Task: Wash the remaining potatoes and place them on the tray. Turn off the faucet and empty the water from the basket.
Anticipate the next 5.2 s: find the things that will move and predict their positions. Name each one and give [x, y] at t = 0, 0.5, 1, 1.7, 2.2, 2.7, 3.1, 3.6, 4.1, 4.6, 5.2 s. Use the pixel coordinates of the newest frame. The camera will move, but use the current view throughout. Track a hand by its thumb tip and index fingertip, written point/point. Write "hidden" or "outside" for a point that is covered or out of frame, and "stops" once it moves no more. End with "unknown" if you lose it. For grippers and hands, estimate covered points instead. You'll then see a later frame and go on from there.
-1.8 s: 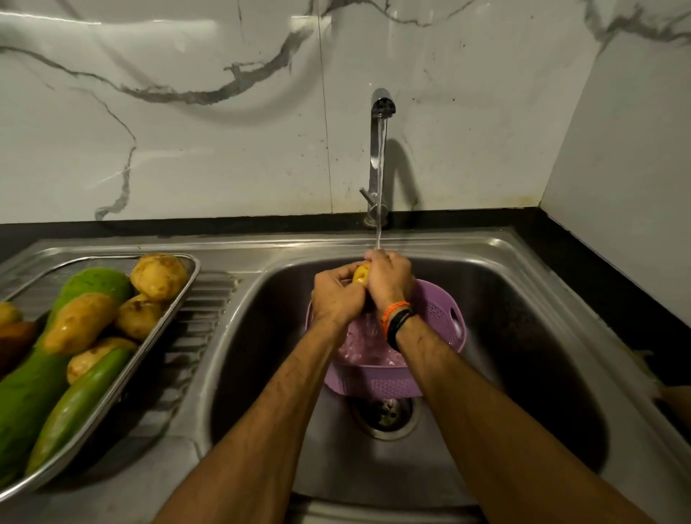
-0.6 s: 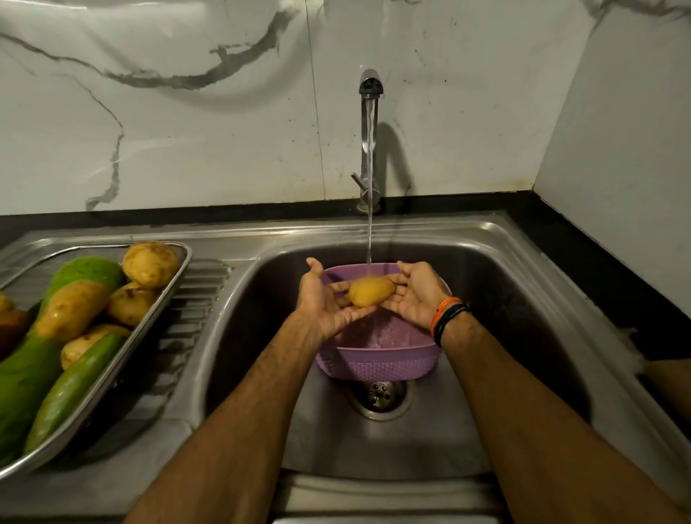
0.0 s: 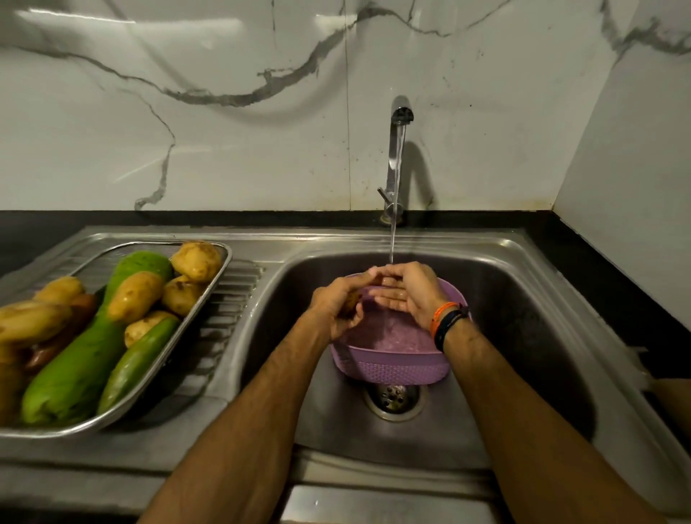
yellow potato: [352, 297] [338, 300] [322, 304] [170, 245] [105, 290] [99, 292] stops
left hand: [380, 275]/[375, 284] [315, 361]/[310, 332] [330, 339]/[324, 302] [195, 275]/[173, 226] [111, 339]/[108, 270] [203, 258]/[190, 216] [365, 327]/[353, 301] [398, 363]/[398, 351] [401, 354]/[395, 351] [379, 321]/[368, 303] [383, 321]/[370, 302]
right hand: [387, 272]/[370, 275] [345, 347]/[348, 337] [345, 363]/[344, 343] [197, 277]/[204, 256] [148, 312]/[152, 275] [243, 265]/[241, 242] [422, 320]/[413, 314] [428, 338]/[420, 333] [432, 337]/[423, 334] [410, 284]/[411, 277] [391, 191]/[401, 217]

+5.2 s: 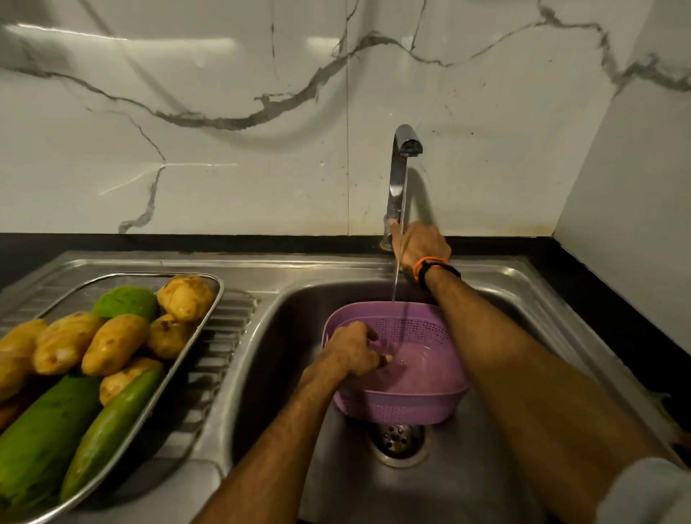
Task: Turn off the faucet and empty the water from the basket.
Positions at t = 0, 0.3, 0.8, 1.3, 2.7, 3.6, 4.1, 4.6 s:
pink plastic basket: [398, 362] [398, 362] [398, 360] [404, 335] [401, 342] [390, 302] [343, 238] [206, 208]
left hand: [386, 356]/[371, 334] [373, 345]/[356, 325] [355, 347]/[329, 343] [339, 291]/[348, 319] [356, 291]/[315, 282] [339, 276]/[283, 255] [256, 169]/[229, 175] [111, 128]/[126, 172]
right hand: [393, 219]/[402, 245] [415, 313]/[434, 288] [442, 355]/[460, 348] [453, 308]/[454, 326] [466, 319]/[484, 311] [473, 300]/[496, 259] [388, 188]/[421, 183] [207, 142]/[262, 159]

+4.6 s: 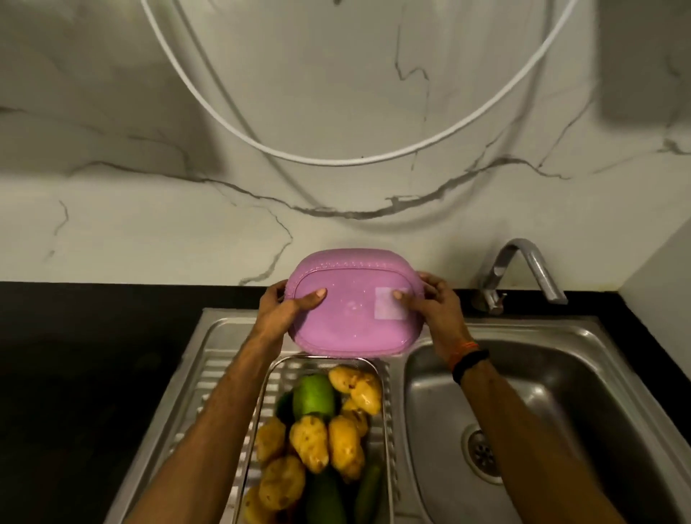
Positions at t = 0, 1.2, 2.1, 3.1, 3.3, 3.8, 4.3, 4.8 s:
pink plastic basket: [353, 303] [334, 299] [371, 309] stops
brown cloth: hidden hidden outside outside outside [628, 369] [600, 325] [686, 444]
left hand: [327, 290]/[296, 284] [308, 299]/[282, 289] outside outside outside/[668, 445] [617, 371]/[591, 342] [616, 366]/[592, 346] [680, 454]/[642, 420]
right hand: [397, 296]/[413, 277] [385, 301]/[403, 290] outside outside outside [624, 352]/[630, 334] [596, 316]/[599, 302] [686, 443]/[685, 411]

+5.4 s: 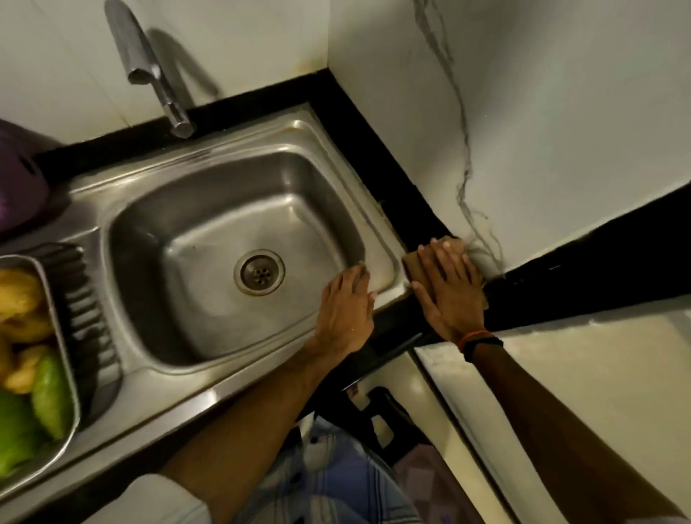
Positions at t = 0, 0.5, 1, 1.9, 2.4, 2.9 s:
brown cloth: [443, 274] [299, 366] [150, 456] [246, 405] [409, 305] [436, 255]
left hand: [372, 293]/[366, 267] [213, 393]/[214, 373] [85, 495]/[81, 456] [166, 435]/[166, 401] [342, 320]/[337, 298] [356, 285]/[345, 259]
right hand: [417, 280]/[425, 249] [264, 382]/[273, 341] [106, 493]/[109, 438] [218, 434]/[214, 387] [383, 316]/[387, 283] [406, 262]/[416, 228]

